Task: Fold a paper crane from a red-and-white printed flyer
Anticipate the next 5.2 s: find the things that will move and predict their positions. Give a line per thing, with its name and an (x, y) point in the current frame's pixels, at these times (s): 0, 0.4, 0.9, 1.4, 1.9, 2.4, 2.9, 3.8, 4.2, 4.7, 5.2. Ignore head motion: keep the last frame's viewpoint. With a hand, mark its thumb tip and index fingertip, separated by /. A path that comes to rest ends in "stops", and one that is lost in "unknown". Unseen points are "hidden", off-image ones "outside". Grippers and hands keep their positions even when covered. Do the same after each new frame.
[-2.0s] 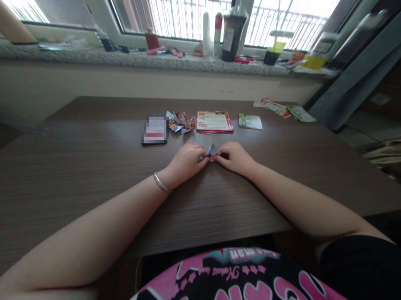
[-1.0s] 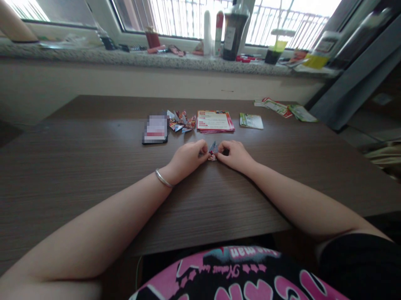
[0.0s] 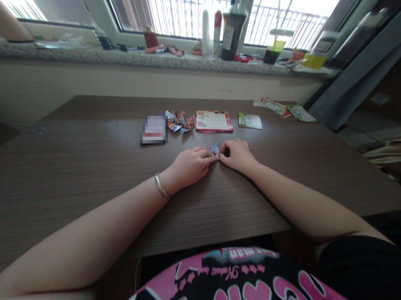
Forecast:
partly folded paper crane: (216, 152) (215, 153) (215, 153) (215, 156) (212, 159) (211, 160) (211, 162) (211, 163) (210, 162) (212, 164) (211, 165)
left hand: (209, 164)/(218, 160) (208, 164)/(217, 160) (209, 164)/(218, 160) (207, 166)/(217, 161) (206, 161)/(206, 160) (208, 164)/(203, 161) (208, 161)/(202, 163) (208, 162)/(208, 160) (210, 164)/(209, 161) (210, 165)/(208, 166) (210, 164)/(208, 165)
right hand: (219, 155)/(222, 154) (219, 155)/(217, 152) (219, 155)/(218, 152) (218, 157)/(216, 154) (215, 164)/(215, 162) (216, 163)/(217, 163) (217, 159)/(217, 162) (215, 161)/(216, 159) (216, 163)/(216, 161) (217, 167)/(217, 166) (217, 164)/(217, 166)

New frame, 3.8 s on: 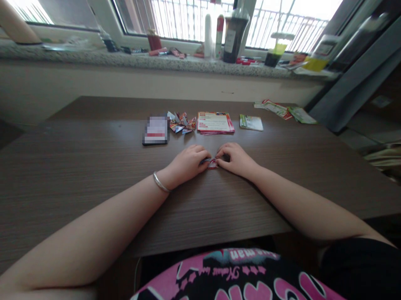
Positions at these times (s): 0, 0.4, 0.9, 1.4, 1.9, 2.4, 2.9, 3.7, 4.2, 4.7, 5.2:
partly folded paper crane: (212, 163) (211, 163) (213, 165) (212, 166) (214, 164) (212, 162) (212, 164) (214, 165) (215, 164) (218, 164) (209, 155)
left hand: (209, 163)/(209, 161) (211, 164)/(210, 162) (211, 166)/(209, 166) (211, 164)/(209, 165) (213, 170)/(212, 165) (211, 163)/(213, 163) (211, 163)/(210, 163) (212, 170)/(208, 168) (213, 170)/(210, 166) (214, 165)/(209, 165) (215, 162)/(211, 152)

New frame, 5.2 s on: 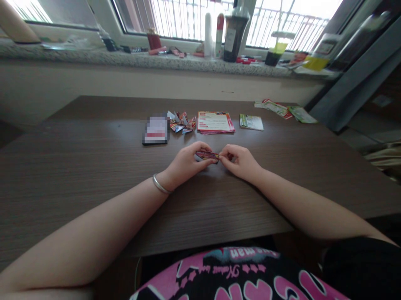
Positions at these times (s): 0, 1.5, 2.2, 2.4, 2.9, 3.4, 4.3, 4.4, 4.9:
partly folded paper crane: (209, 155) (207, 160) (212, 151) (211, 150) (212, 153) (215, 162) (216, 164) (215, 164) (213, 163)
left hand: (215, 161)/(211, 152) (210, 147)/(210, 156) (215, 158)/(213, 159) (214, 157)/(212, 159) (215, 160)/(216, 161) (216, 169)/(217, 169) (218, 169)/(216, 171) (218, 169)/(216, 172) (218, 164)/(217, 167)
right hand: (220, 159)/(222, 162) (212, 165)/(214, 168) (216, 158)/(219, 161) (215, 159)/(218, 161) (217, 157)/(218, 154) (217, 160)/(215, 154) (218, 160)/(219, 157) stops

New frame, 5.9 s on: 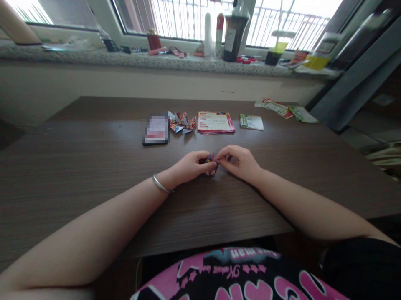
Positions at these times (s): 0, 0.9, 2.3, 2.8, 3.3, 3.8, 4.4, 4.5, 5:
partly folded paper crane: (212, 163) (210, 159) (207, 159) (210, 158) (211, 154) (214, 152) (215, 158) (216, 161) (216, 163)
left hand: (218, 165)/(213, 169) (218, 161)/(213, 166) (215, 162)/(209, 164) (217, 157)/(213, 159) (218, 160)/(215, 156) (217, 160)/(215, 158) (215, 163)/(214, 165) (214, 164)/(214, 167) (216, 162)/(217, 165)
right hand: (218, 160)/(218, 161) (220, 161)/(216, 161) (216, 164)/(216, 164) (212, 167)/(214, 163) (214, 161)/(215, 163) (215, 159)/(219, 160) (218, 155)/(219, 157) stops

